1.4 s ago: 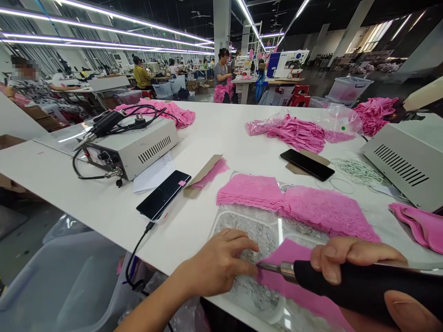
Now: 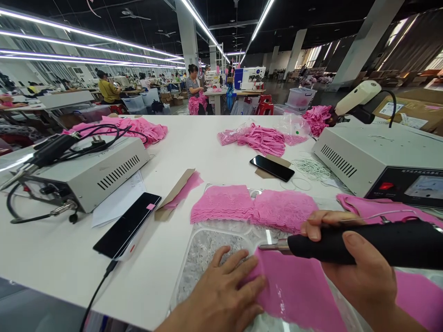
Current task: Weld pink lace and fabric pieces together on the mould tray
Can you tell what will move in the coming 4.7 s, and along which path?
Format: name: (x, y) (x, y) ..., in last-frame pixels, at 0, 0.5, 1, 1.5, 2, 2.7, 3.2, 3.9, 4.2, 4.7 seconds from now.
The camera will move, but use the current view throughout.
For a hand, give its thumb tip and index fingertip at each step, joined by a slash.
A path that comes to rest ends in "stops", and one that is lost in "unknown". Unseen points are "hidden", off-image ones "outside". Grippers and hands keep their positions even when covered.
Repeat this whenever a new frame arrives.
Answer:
black handheld ultrasonic welder: (363, 245) (357, 245) (348, 252) (338, 262) (332, 271) (358, 260) (437, 258) (416, 251) (433, 249) outside
left hand: (267, 307)/(268, 279) (254, 314)/(257, 289) (248, 330)/(251, 299) outside/(244, 308) outside/(242, 312) outside/(240, 306) (255, 287)/(271, 270) (260, 293)/(270, 266) (262, 296)/(271, 266) (259, 293)/(269, 264)
right hand: (341, 231)/(330, 227) (338, 230)/(329, 227) (331, 236)/(326, 235) (332, 248)/(318, 242) (336, 260)/(318, 248) (342, 247)/(327, 242) (409, 239)/(385, 233) (377, 233)/(363, 231) (411, 236)/(390, 231) (406, 235)/(391, 232)

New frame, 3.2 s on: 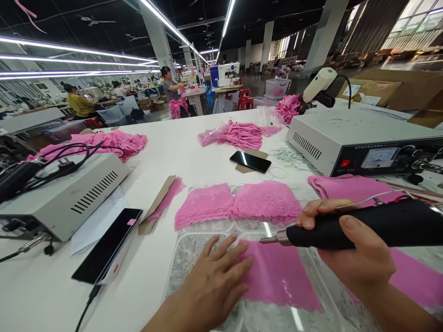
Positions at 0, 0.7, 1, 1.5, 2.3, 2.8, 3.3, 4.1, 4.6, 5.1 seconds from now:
black handheld ultrasonic welder: (360, 228) (345, 225) (359, 221) (371, 219) (426, 222) (434, 229) (437, 230) outside outside outside
left hand: (239, 282)/(252, 262) (244, 286)/(252, 258) (246, 288)/(252, 259) (244, 286)/(250, 257) (241, 286)/(247, 256) (241, 287)/(248, 257) (240, 291)/(246, 260) (241, 292)/(248, 261) (251, 288)/(256, 263) outside/(362, 284)
right hand: (341, 215)/(327, 212) (318, 214)/(310, 214) (344, 212)/(331, 210) (341, 212)/(331, 211) (386, 211)/(371, 209) (415, 223)/(390, 219) (408, 219)/(386, 218) (431, 237)/(398, 233) outside outside/(432, 202)

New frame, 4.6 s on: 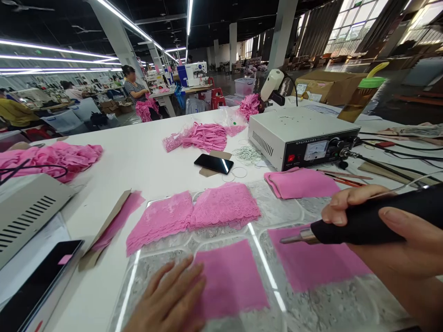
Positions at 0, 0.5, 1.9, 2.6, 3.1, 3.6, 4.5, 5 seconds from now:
black handheld ultrasonic welder: (381, 219) (380, 205) outside outside hidden hidden (357, 193) (361, 207)
left hand: (200, 313)/(207, 281) (335, 326)/(305, 274) (347, 287)/(329, 250) (352, 290)/(338, 255) (357, 301)/(341, 258) (370, 307)/(344, 259) (388, 321)/(351, 261) (332, 308)/(329, 301)
right hand: (383, 207)/(359, 208) (352, 199)/(339, 196) outside/(438, 188) (436, 194)/(425, 186) unknown

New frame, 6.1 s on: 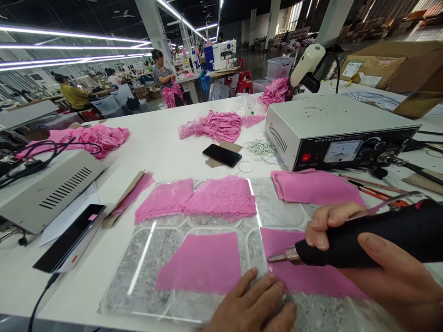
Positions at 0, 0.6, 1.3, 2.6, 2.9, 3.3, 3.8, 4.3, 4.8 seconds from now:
black handheld ultrasonic welder: (370, 240) outside outside (434, 238) (430, 236) (416, 230) (437, 227) outside outside
left hand: (294, 331)/(291, 307) (291, 283)/(295, 265) (304, 285)/(303, 253) (302, 289)/(296, 251) (299, 287)/(290, 248) (299, 287)/(290, 247) (298, 285)/(288, 247) (294, 297)/(299, 262) (293, 299)/(300, 261)
right hand: (362, 233)/(340, 230) outside outside (428, 223)/(407, 215) (420, 215)/(408, 212) (399, 207)/(377, 205) (417, 205)/(394, 201) outside outside

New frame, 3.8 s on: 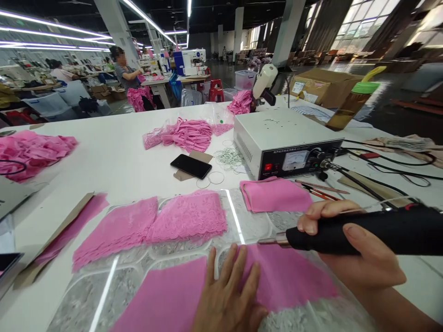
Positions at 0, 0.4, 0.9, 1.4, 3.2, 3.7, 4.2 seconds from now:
black handheld ultrasonic welder: (363, 233) outside outside outside outside (415, 288) (352, 297)
pink lace and fabric panel: (280, 277) (280, 277) (280, 277) (280, 277) (280, 277) (262, 256) (205, 308)
left hand: (268, 308)/(258, 265) (266, 320)/(268, 279) (266, 323)/(270, 277) (264, 313)/(268, 277) (312, 331)/(288, 325) (326, 292)/(321, 283) (157, 284)/(154, 287)
right hand: (349, 223)/(333, 218) outside outside/(413, 238) outside/(417, 236) outside unknown

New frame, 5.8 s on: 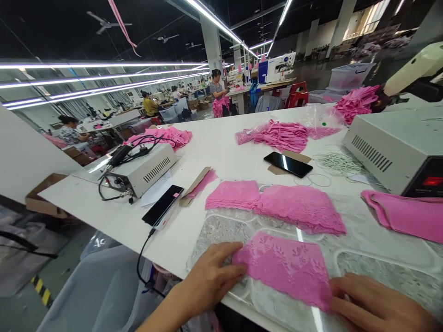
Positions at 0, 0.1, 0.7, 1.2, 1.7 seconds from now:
pink lace and fabric panel: hidden hidden (226, 225) (220, 181) (226, 182)
pink lace and fabric panel: (286, 266) (287, 267) (256, 202) (237, 191) (241, 195)
left hand: (238, 276)/(247, 271) (239, 277)/(247, 268) (217, 188)/(220, 193) (216, 155)/(218, 156) (232, 157)/(230, 149)

